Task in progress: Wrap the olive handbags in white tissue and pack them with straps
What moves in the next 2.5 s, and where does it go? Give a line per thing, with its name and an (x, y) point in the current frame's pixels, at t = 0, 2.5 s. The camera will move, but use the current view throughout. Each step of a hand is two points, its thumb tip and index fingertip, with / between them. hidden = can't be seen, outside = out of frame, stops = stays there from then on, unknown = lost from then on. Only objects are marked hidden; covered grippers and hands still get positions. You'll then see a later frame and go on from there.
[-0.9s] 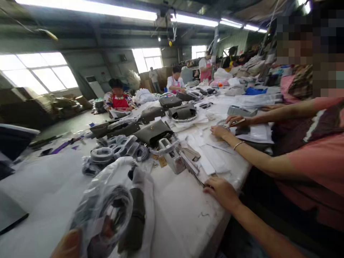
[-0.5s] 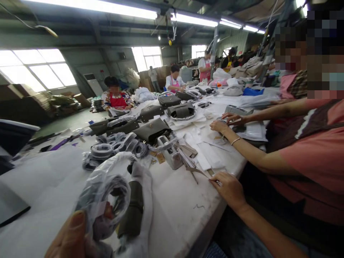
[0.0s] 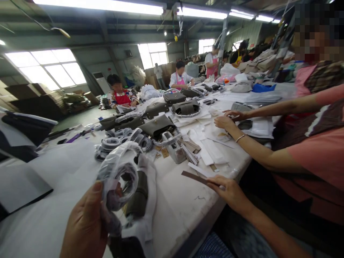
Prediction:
brown cardboard strip: (197, 178) (114, 197)
right hand: (208, 184)/(204, 182) (133, 211)/(126, 211)

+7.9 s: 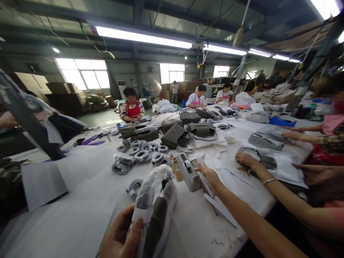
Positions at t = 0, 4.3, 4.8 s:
olive handbag with tissue-wrapped handle: (156, 215) (169, 219) (171, 216)
right hand: (197, 164)/(194, 170) (162, 235)/(160, 217) (175, 234)/(159, 230)

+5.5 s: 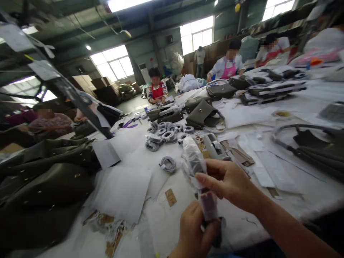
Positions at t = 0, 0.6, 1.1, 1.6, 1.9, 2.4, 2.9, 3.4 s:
olive handbag with tissue-wrapped handle: (207, 201) (209, 193) (209, 193) (209, 193) (209, 193) (209, 193) (213, 199) (214, 194)
thin tag string: hidden hidden hidden (164, 203) (193, 236) (200, 183) (202, 187) (204, 192)
left hand: (216, 222)/(216, 205) (168, 192)/(170, 189) (164, 198)/(163, 199) (167, 181)/(170, 173) (203, 190)/(211, 168) (202, 185)/(202, 182) (219, 193)/(217, 180) (201, 197)/(201, 186)
right hand: (198, 173)/(201, 181) (236, 185)/(233, 181) (229, 201)/(225, 191) (209, 207)/(201, 190) (195, 208)/(189, 179) (240, 188)/(235, 189) (214, 189)/(207, 191) (239, 195)/(227, 188)

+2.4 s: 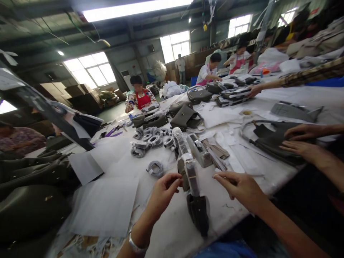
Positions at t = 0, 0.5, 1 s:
thin tag string: (182, 179) (183, 182) (184, 186)
left hand: (184, 180)/(184, 178) (199, 184)/(197, 174) (181, 191)/(182, 181)
right hand: (214, 177)/(212, 179) (194, 183)/(190, 186) (213, 182)/(205, 179)

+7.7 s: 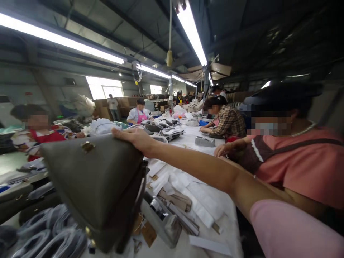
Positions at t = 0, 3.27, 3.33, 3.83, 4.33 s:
olive handbag with gold clasp: (94, 190) hidden hidden hidden outside

